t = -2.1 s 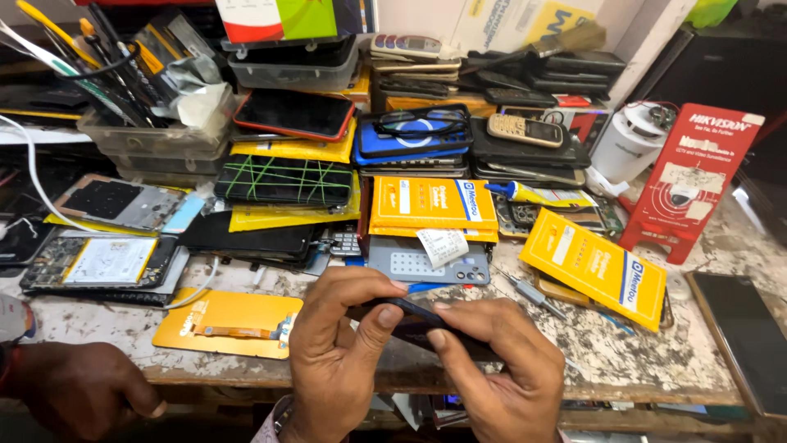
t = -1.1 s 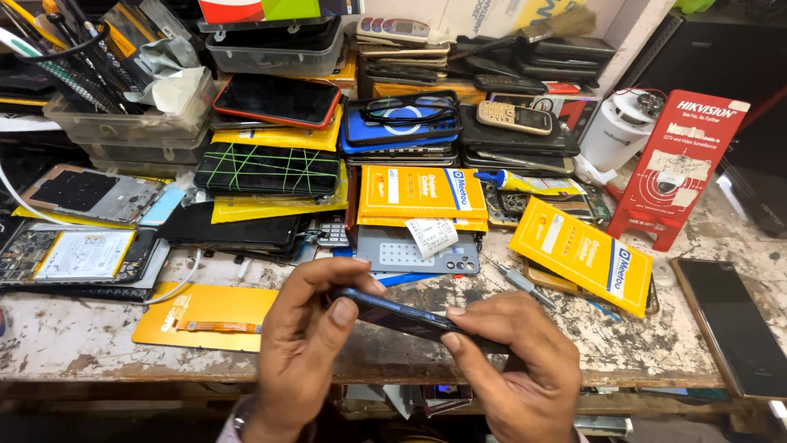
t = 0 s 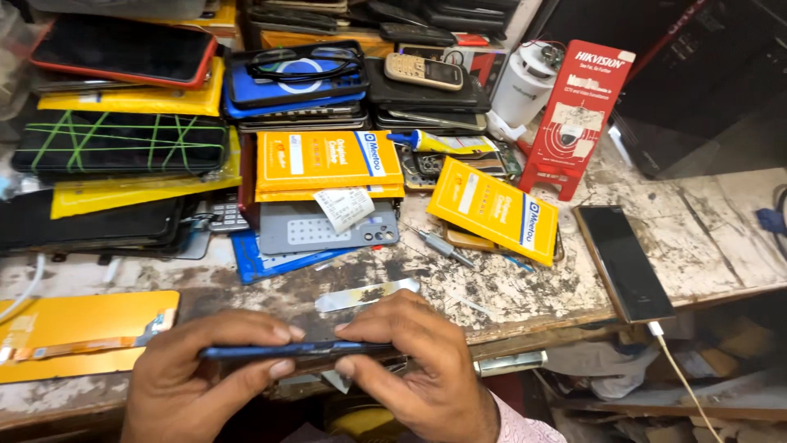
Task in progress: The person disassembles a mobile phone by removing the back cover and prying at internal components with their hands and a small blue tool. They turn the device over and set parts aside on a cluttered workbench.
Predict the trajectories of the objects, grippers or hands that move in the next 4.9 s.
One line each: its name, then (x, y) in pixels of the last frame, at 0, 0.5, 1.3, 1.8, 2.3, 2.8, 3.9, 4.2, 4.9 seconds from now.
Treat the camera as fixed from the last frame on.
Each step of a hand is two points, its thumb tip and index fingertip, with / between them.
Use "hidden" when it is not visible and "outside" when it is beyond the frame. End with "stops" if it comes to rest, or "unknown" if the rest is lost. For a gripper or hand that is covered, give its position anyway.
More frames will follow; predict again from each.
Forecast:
blue smartphone with Meetoo screen film: (307, 352) (270, 415) (275, 359) (270, 367) (267, 370) (264, 372) (268, 364) (268, 364) (274, 358)
flat silver metal pry strip: (366, 294) (315, 310) (303, 359) (288, 371) (291, 374) (292, 374) (293, 371) (290, 366) hidden
left hand: (282, 367)/(279, 338) outside/(229, 430) (255, 388)/(242, 368) (256, 395)/(238, 374) (255, 399)/(237, 381) (252, 399)/(237, 381) (248, 393)/(239, 370) (251, 392)/(250, 361) (258, 386)/(255, 358)
right hand: (348, 369)/(353, 329) (371, 299)/(366, 281) (351, 362)/(343, 345) (341, 373)/(321, 359) (344, 377)/(325, 358) (344, 377)/(326, 357) (327, 379)/(316, 377) (331, 377)/(319, 369) (340, 348)/(342, 315)

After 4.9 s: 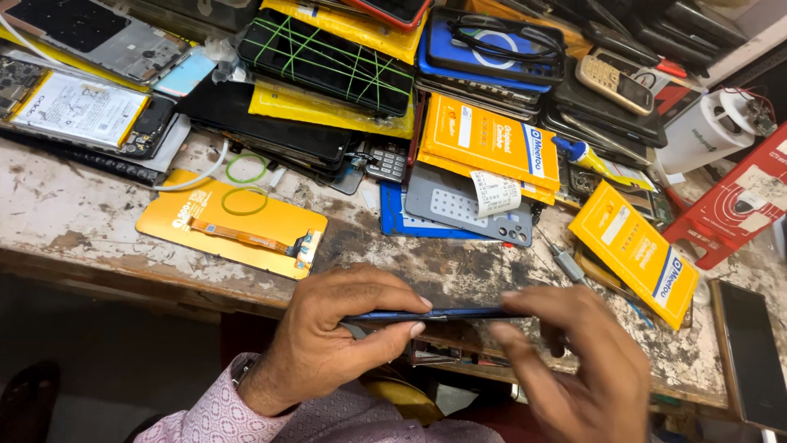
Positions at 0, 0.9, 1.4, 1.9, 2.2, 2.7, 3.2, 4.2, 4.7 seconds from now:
blue smartphone with Meetoo screen film: (437, 315) (440, 317) (443, 319) (443, 336) (448, 341) (431, 316) (431, 290) (445, 293) (443, 290)
flat silver metal pry strip: hidden (495, 354) (499, 359) (488, 412) (487, 440) (513, 397) (537, 356) (543, 326) (550, 321)
left hand: (412, 334)/(421, 308) (424, 332)/(428, 309) (421, 334)/(420, 308) (422, 366)/(422, 344) (425, 383)/(417, 340) (454, 352)/(359, 230) (430, 259)/(419, 227) (462, 273)/(434, 238) (460, 270)/(429, 240)
right hand: (493, 333)/(512, 303) (464, 332)/(459, 305) (468, 335)/(464, 309) (463, 363)/(463, 342) (471, 370)/(471, 351) (490, 346)/(511, 330) (482, 321)/(467, 302) (493, 307)/(488, 295) (493, 304)/(496, 280)

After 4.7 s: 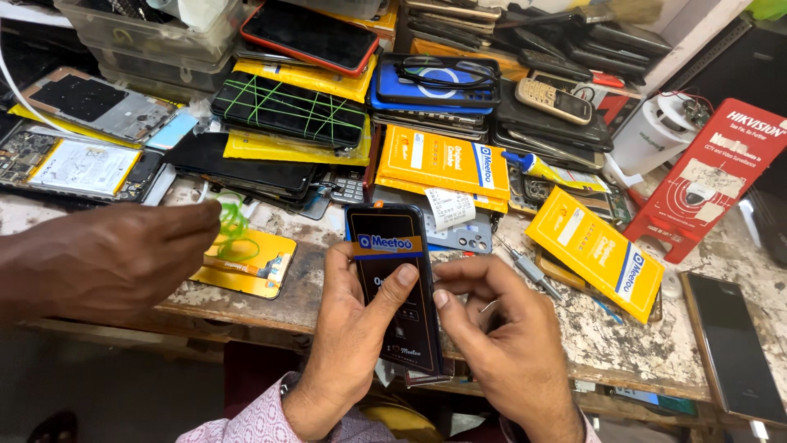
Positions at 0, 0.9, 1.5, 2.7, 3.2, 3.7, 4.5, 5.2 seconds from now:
blue smartphone with Meetoo screen film: (396, 290) (394, 291) (405, 302) (402, 302) (395, 303) (399, 297) (403, 296) (409, 309)
left hand: (405, 270)/(384, 249) (404, 268)/(383, 248) (410, 279)/(402, 251) (410, 278)/(398, 254) (421, 312)/(394, 250) (416, 304)/(387, 252) (412, 305)/(385, 251) (414, 311)/(405, 253)
right hand: (440, 299)/(442, 277) (444, 293)/(463, 282) (446, 307)/(439, 300) (446, 310)/(441, 299) (445, 310)/(441, 298) (454, 301)/(446, 291) stops

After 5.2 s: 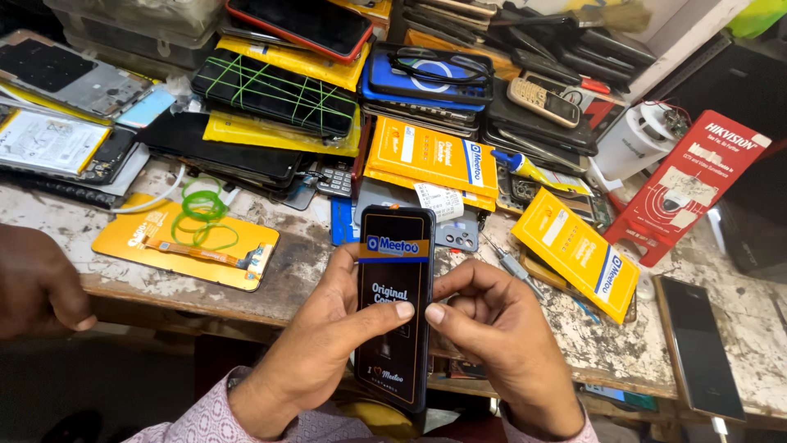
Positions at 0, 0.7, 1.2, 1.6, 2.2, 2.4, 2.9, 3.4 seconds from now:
blue smartphone with Meetoo screen film: (395, 308) (388, 308) (383, 304) (380, 304) (381, 306) (381, 306) (384, 315) (351, 306)
flat silver metal pry strip: hidden (492, 303) (479, 311) (465, 324) (461, 331) (458, 333) (484, 307) hidden
left hand: (401, 311)/(392, 250) (408, 323)/(390, 255) (407, 318)/(378, 249) (407, 321)/(375, 250) (409, 327)/(373, 250) (411, 332)/(373, 251) (409, 333)/(387, 258) (366, 317)/(354, 251)
right hand: (435, 311)/(436, 295) (431, 311)/(428, 303) (425, 315)/(419, 297) (425, 307)/(440, 281) (424, 313)/(446, 291) (421, 316)/(449, 300) (427, 312)/(448, 288) (429, 322)/(471, 286)

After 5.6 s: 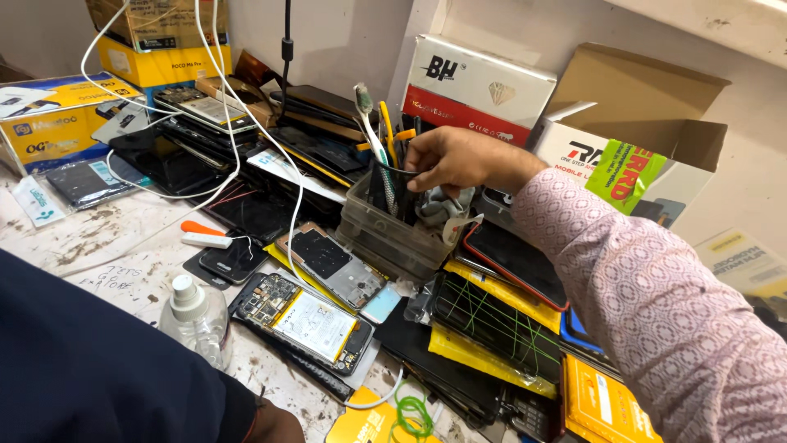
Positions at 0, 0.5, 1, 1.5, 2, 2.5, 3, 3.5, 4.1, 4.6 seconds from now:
right hand: (408, 187)/(413, 181) (420, 172)/(421, 172) (623, 274)/(621, 278) outside outside outside outside outside outside outside

